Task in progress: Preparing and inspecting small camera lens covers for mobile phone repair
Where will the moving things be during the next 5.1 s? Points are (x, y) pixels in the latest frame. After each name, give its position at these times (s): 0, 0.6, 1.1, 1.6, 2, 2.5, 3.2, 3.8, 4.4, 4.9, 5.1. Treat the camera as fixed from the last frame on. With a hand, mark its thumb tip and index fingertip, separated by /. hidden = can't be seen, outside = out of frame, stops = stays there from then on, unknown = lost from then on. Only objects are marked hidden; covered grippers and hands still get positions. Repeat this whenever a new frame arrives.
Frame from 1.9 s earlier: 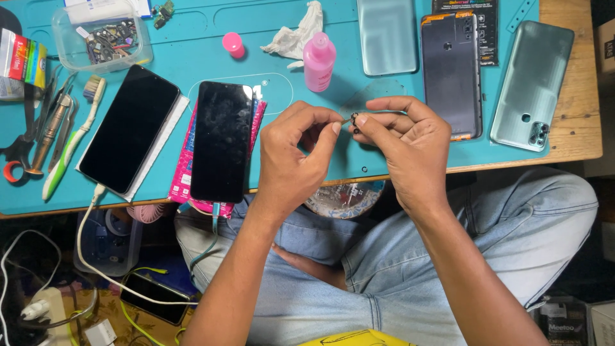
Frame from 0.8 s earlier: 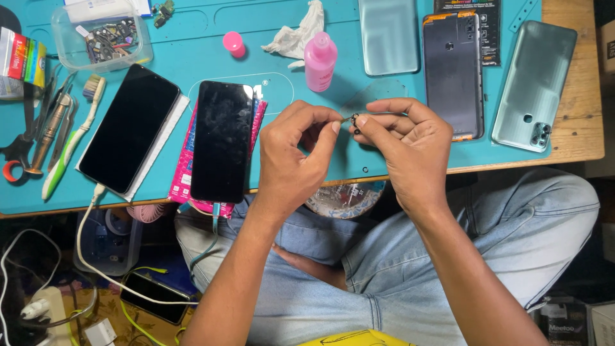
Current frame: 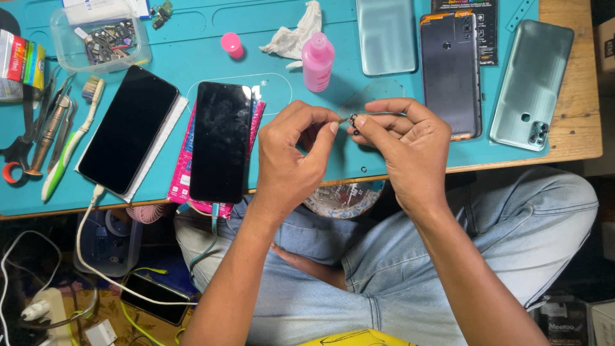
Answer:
thin metal blade tool: (342, 121) (342, 120) (343, 120) (343, 122) (342, 121) (343, 121) (338, 103) hidden hidden hidden hidden
left hand: (331, 122)/(340, 121) (333, 121)/(341, 120) (332, 122)/(340, 121) (333, 123)/(342, 123) (332, 122)/(342, 122) (333, 122)/(343, 122) (344, 122)/(350, 112) (350, 123)/(356, 121) stops
right hand: (357, 120)/(368, 107) (357, 120)/(367, 108) (356, 119)/(366, 109) (357, 119)/(367, 108) (357, 119)/(368, 106) (358, 118)/(368, 104) (365, 116)/(369, 110) (359, 120)/(364, 112) (358, 119)/(360, 117) stops

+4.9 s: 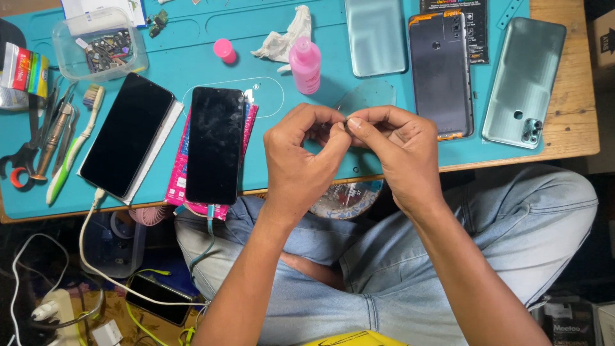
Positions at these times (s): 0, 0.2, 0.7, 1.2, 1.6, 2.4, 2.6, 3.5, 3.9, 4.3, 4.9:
thin metal blade tool: hidden hidden hidden (303, 117) (320, 119) (329, 123) stops
left hand: (339, 120)/(345, 123) (336, 121)/(343, 123) (333, 124)/(335, 123) (306, 129)/(313, 131) (310, 131)/(317, 120) (321, 125)/(327, 120) (320, 126)/(326, 121) stops

